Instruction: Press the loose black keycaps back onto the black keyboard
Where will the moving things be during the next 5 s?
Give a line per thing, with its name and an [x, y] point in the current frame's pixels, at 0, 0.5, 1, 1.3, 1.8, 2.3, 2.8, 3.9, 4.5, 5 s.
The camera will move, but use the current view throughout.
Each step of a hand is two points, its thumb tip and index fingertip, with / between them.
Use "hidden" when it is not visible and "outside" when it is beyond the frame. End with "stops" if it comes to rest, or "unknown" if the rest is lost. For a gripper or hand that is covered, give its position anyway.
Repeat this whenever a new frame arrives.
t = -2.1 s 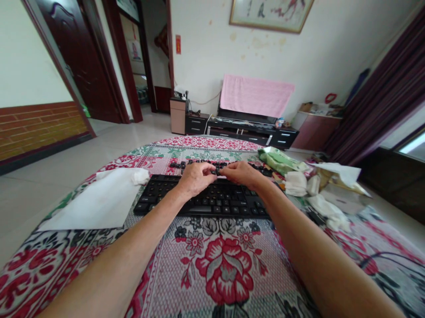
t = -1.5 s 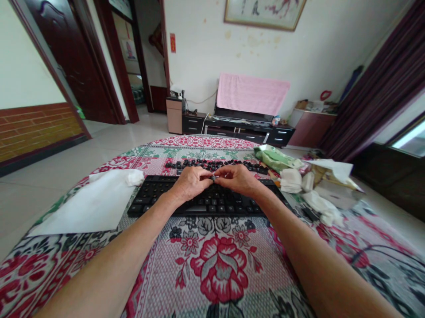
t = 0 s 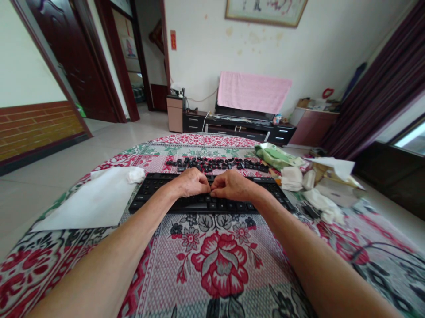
black keycap: hidden hidden hidden hidden [211, 168] [206, 174] [205, 177] [205, 181] [204, 182] [205, 185]
left hand: [208, 189]/[208, 192] [209, 190]/[208, 192] [201, 172]/[200, 173] [200, 171]/[199, 172] [200, 171]/[199, 172] [205, 172]/[205, 171] [202, 179]/[207, 174] [204, 183]/[209, 178] [204, 180]/[207, 177] [202, 179]/[203, 177]
right hand: [215, 194]/[213, 195] [215, 193]/[216, 198] [214, 168]/[212, 167] [212, 170]/[211, 168] [213, 170]/[212, 170] [211, 178]/[206, 175] [214, 180]/[206, 178] [209, 185]/[203, 184] [208, 183]/[204, 182] [210, 189]/[207, 192]

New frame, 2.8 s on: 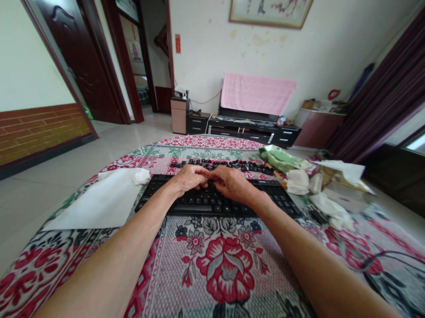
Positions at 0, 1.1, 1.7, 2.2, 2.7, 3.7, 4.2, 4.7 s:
black keycap: [210, 179] [210, 184] [209, 184] [210, 188] [208, 191] [207, 193] hidden hidden
left hand: [207, 182]/[211, 177] [209, 186]/[214, 181] [209, 183]/[212, 180] [207, 181]/[208, 179] [206, 187]/[206, 188] [206, 195]/[204, 195] [203, 173]/[197, 177] [204, 174]/[200, 178]
right hand: [219, 183]/[211, 180] [214, 188]/[208, 186] [213, 186]/[209, 185] [215, 192]/[212, 194] [214, 194]/[211, 196] [212, 193]/[212, 198] [213, 171]/[210, 168] [211, 172]/[210, 170]

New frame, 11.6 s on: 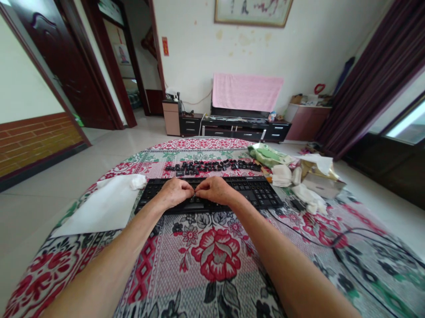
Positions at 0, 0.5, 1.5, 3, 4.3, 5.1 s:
black keycap: [195, 193] [194, 192] [194, 191] hidden [197, 183] [194, 181]
left hand: [192, 193]/[193, 194] [193, 193]/[193, 194] [191, 192]/[194, 192] [188, 185]/[190, 186] [193, 186]/[194, 190] [193, 181]/[192, 185]
right hand: [198, 193]/[195, 195] [198, 193]/[197, 195] [199, 191]/[195, 193] [204, 182]/[201, 181] [201, 183]/[197, 185] [196, 182]/[191, 181]

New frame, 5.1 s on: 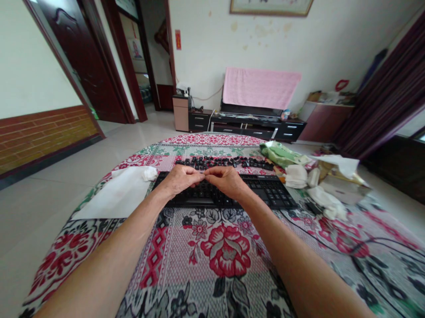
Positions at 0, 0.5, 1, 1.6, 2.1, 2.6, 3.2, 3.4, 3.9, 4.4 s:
black keycap: [205, 176] [201, 180] [204, 186] [204, 188] [204, 187] [204, 187] [204, 188] [204, 187] hidden hidden
left hand: [204, 176]/[202, 180] [201, 178]/[199, 183] [199, 183]/[200, 185] [202, 189]/[205, 189] [202, 186]/[203, 188] [201, 185]/[202, 188] [202, 187]/[202, 188] [203, 187]/[202, 188] [193, 171]/[193, 174] [192, 172]/[193, 174]
right hand: [207, 177]/[202, 176] [206, 182]/[200, 181] [207, 189]/[204, 188] [206, 190]/[206, 190] [207, 188]/[205, 189] [207, 187]/[206, 190] [207, 188]/[206, 191] [209, 184]/[207, 190] [210, 168]/[206, 165] [208, 169]/[207, 167]

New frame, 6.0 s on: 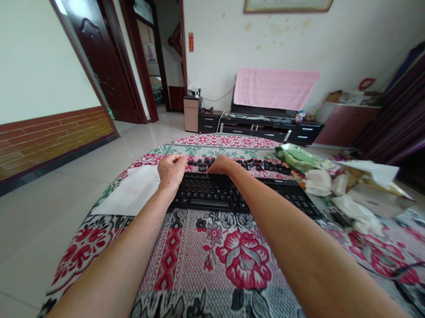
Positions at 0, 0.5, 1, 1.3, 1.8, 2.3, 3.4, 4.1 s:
black keycap: hidden hidden [227, 168] [223, 178] [218, 180] [216, 184] stops
left hand: [184, 158]/[185, 156] [187, 159]/[188, 158] [186, 163]/[187, 163] [192, 168]/[194, 168] [201, 174]/[203, 173] [214, 184]/[214, 186] [214, 185]/[216, 179] [210, 186]/[213, 182]

